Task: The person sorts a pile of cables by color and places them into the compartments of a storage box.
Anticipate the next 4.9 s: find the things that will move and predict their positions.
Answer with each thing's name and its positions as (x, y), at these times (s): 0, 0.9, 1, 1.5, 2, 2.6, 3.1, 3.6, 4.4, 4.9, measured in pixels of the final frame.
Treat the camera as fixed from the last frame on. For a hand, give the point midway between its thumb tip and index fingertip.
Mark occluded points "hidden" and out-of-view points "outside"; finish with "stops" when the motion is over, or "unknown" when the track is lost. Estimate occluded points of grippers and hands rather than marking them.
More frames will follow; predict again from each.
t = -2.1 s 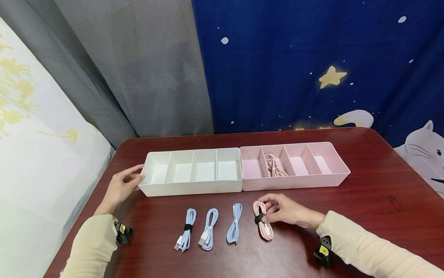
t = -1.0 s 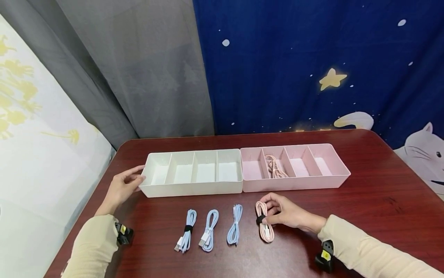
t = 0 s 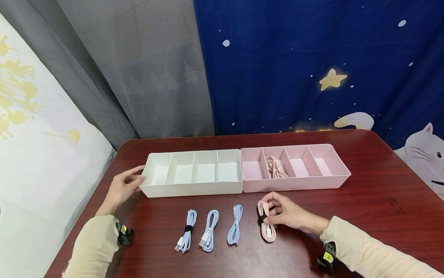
coiled pink cable with black strap: (266, 221) (268, 218) (269, 217) (268, 209) (268, 201) (259, 182) (257, 176) (258, 167) (256, 161) (255, 162)
right hand: (259, 214) (260, 211) (261, 210) (260, 203) (261, 194) (252, 175) (250, 169) (253, 161) (250, 154) (249, 156)

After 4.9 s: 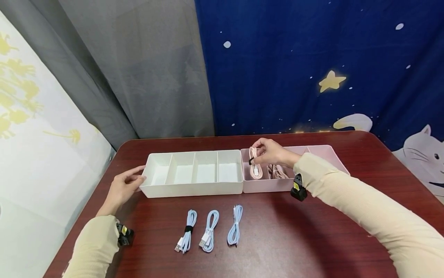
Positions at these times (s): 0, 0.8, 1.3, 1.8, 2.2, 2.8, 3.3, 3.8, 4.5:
coiled pink cable with black strap: (255, 163) (249, 166) (249, 168) stops
right hand: (249, 157) (244, 161) (243, 163) (242, 162) (241, 163) (242, 163) (242, 162) (244, 158) (244, 163)

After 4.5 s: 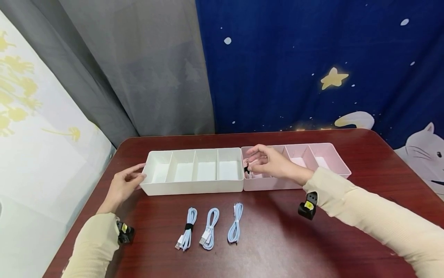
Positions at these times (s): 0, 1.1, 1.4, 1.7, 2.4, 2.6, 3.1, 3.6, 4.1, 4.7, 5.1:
right hand: (245, 162) (241, 194) (239, 200) (238, 207) (237, 210) (239, 210) (237, 213) (235, 212) stops

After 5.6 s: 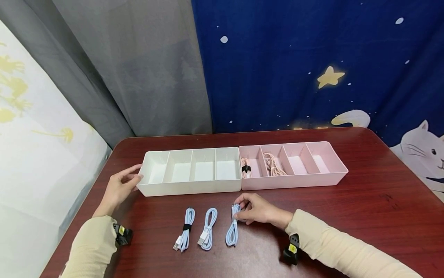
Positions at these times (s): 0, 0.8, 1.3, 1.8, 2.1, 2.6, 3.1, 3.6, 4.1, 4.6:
coiled light blue cable: (233, 224) (234, 224) (234, 222) (233, 222) (234, 223) (233, 224) (235, 225) (237, 224) (238, 219) (238, 216)
right hand: (231, 213) (233, 212) (232, 210) (229, 210) (227, 211) (226, 211) (227, 212) (228, 210) (229, 205) (229, 204)

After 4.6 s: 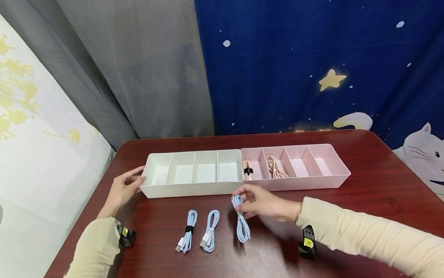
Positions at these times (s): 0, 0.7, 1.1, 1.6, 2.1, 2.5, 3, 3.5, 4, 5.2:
coiled light blue cable: (241, 218) (238, 208) (238, 203) (237, 191) (236, 180) (235, 174) (233, 166) (231, 162) (230, 162) (226, 166)
right hand: (231, 205) (229, 194) (230, 189) (229, 177) (229, 167) (227, 162) (226, 154) (223, 151) (222, 151) (218, 157)

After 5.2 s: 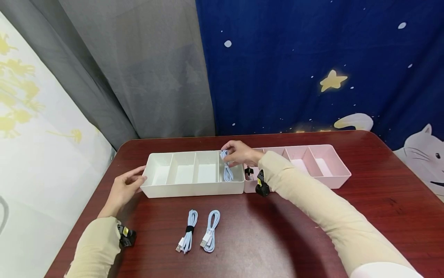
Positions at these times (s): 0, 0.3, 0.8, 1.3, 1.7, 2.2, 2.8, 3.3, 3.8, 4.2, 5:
right hand: (218, 157) (217, 159) (216, 163) (216, 164) (216, 162) (218, 160) (220, 158) (220, 161) (221, 166) (220, 170) (219, 192)

